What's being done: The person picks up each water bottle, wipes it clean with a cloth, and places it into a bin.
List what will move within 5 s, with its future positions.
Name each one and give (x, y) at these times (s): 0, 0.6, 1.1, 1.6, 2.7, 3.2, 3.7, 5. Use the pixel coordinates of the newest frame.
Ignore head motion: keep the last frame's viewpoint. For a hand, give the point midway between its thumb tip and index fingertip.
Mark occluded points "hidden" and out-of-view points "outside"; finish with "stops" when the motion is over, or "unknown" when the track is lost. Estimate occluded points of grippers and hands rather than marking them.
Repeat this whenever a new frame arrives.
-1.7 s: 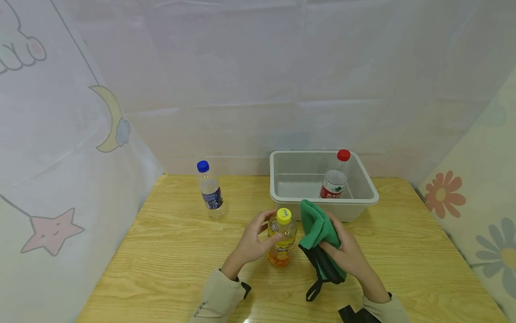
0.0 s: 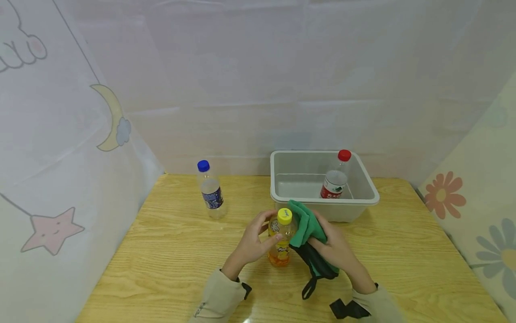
green cloth with black trim: (310, 240) (304, 245) (301, 256) (300, 262) (310, 259) (314, 250) (316, 244) (308, 241)
right hand: (314, 224) (307, 228) (303, 236) (302, 243) (313, 243) (319, 235) (322, 229) (314, 225)

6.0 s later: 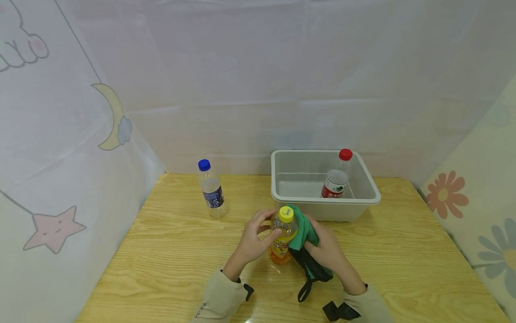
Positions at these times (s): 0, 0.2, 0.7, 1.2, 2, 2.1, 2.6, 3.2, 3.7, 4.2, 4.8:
green cloth with black trim: (304, 244) (303, 247) (302, 254) (302, 261) (304, 262) (304, 263) (307, 266) (313, 258) (319, 249) (312, 242) (307, 243)
right hand: (309, 230) (308, 231) (306, 235) (304, 240) (307, 243) (308, 244) (309, 248) (319, 242) (325, 233) (317, 227) (312, 227)

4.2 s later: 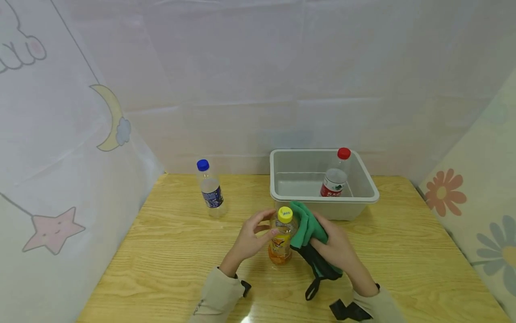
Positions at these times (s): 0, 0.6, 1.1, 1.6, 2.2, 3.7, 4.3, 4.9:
green cloth with black trim: (310, 241) (306, 242) (303, 249) (301, 256) (300, 260) (312, 245) (309, 241) (306, 242)
right hand: (316, 226) (311, 226) (307, 232) (305, 237) (304, 240) (318, 230) (313, 226) (309, 228)

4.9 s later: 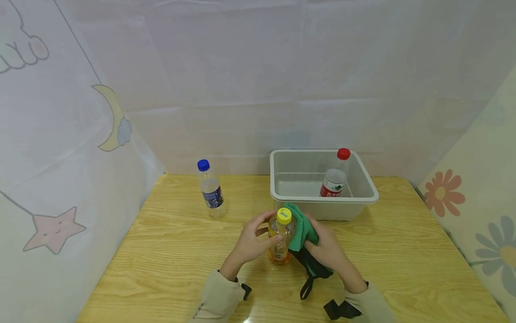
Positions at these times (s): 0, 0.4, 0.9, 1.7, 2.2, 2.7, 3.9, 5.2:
green cloth with black trim: (306, 242) (303, 246) (300, 253) (316, 252) (339, 258) (347, 264) (340, 269) (343, 267)
right hand: (309, 228) (307, 231) (304, 236) (322, 239) (346, 244) (353, 252) (341, 249) (360, 202)

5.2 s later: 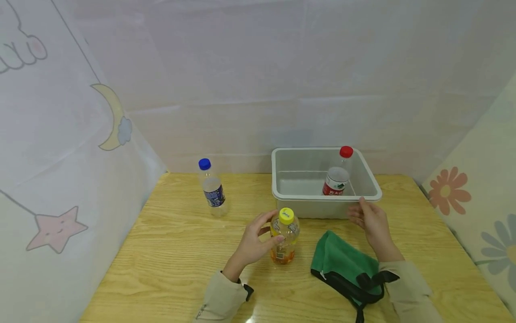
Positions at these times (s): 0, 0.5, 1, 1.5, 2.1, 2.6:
yellow-capped bottle with orange drink: (284, 239) (285, 237) (289, 220) (290, 195) (299, 164) (309, 158)
left hand: (286, 224) (288, 223) (289, 205) (289, 180) (301, 150) (315, 138)

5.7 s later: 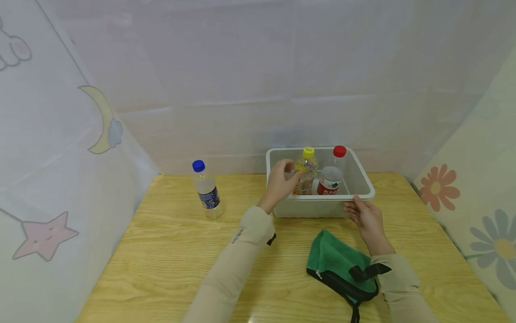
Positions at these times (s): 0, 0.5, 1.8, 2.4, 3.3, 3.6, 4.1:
green cloth with black trim: (340, 266) (340, 266) (338, 266) (337, 263) (338, 260) (338, 258) (338, 254)
left hand: (303, 167) (292, 181) (275, 200) (260, 203) (235, 203) (227, 202) (214, 198)
right hand: (358, 197) (358, 203) (334, 261) (337, 260) (343, 253) (343, 250) (342, 245)

